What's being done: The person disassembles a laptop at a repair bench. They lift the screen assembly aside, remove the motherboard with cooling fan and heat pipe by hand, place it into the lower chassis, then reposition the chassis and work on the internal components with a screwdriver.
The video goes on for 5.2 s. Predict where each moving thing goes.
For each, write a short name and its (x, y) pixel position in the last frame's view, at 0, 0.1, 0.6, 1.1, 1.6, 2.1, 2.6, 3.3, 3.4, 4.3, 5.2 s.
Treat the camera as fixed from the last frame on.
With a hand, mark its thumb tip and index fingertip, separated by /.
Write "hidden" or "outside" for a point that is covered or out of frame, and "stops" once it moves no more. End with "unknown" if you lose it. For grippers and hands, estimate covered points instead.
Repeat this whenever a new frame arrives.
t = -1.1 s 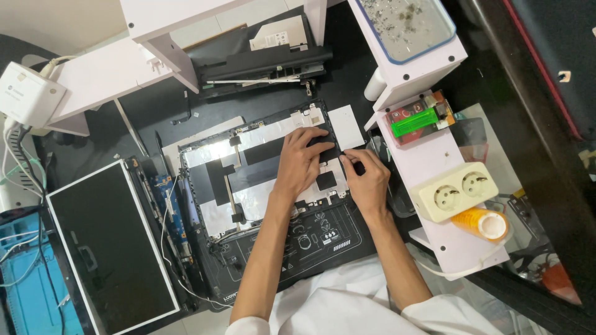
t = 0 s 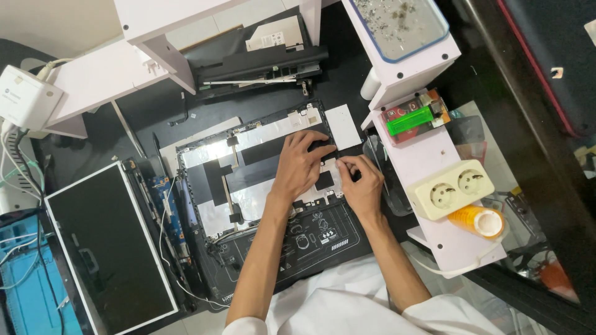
left hand: (315, 160)/(333, 147) (315, 160)/(331, 147) (318, 162)/(332, 150) (319, 161)/(332, 152) (318, 159)/(332, 149) (318, 161)/(332, 149) (316, 160)/(331, 149) (319, 161)/(333, 151) (320, 162)/(334, 153) (322, 164)/(331, 158) (324, 176)/(330, 155)
right hand: (339, 162)/(343, 160) (338, 163)/(342, 161) (342, 165)/(344, 159) (346, 166)/(345, 158) (345, 167)/(347, 158) (343, 170)/(342, 163) (346, 172)/(348, 168) (346, 178)/(350, 172) (351, 184)/(351, 177) (354, 188)/(352, 180) (349, 179)/(346, 167)

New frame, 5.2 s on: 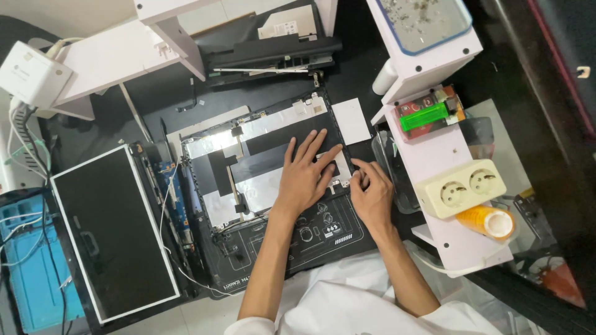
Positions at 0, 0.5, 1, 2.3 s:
left hand: (332, 167)/(339, 146) (332, 163)/(338, 143) (331, 170)/(342, 154) (335, 178)/(350, 172)
right hand: (358, 172)/(354, 160) (358, 180)/(358, 171) (360, 181)/(360, 173) (363, 194)/(365, 182)

